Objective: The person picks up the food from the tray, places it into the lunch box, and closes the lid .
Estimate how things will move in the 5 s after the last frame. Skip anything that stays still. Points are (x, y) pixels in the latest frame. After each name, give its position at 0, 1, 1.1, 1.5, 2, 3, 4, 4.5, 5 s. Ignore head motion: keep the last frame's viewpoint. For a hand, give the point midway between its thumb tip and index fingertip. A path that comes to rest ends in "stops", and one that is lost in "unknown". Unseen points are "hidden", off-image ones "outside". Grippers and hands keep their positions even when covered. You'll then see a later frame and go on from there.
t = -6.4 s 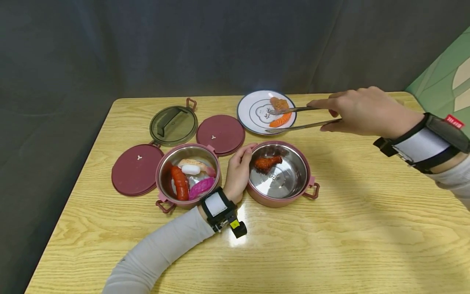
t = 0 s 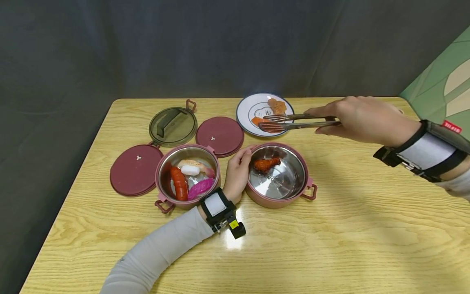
metal tongs: (312, 121) (312, 129) (312, 130) (310, 135) (309, 138) (309, 151) (306, 160) (308, 162) (304, 166)
orange salmon slice: (267, 125) (267, 134) (267, 135) (266, 140) (266, 142) (269, 159) (269, 170) (272, 174) (273, 175)
right hand: (318, 125) (319, 135) (319, 135) (317, 138) (317, 141) (318, 156) (314, 165) (313, 168) (318, 165)

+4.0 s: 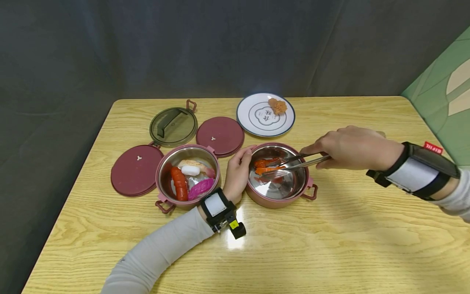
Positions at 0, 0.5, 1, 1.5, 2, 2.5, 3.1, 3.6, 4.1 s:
metal tongs: (307, 160) (309, 162) (304, 166) (305, 166) (307, 165) (311, 159) (316, 141) (315, 126) (312, 114)
right hand: (315, 165) (314, 168) (319, 165) (318, 163) (318, 162) (322, 162) (324, 144) (322, 131) (317, 119)

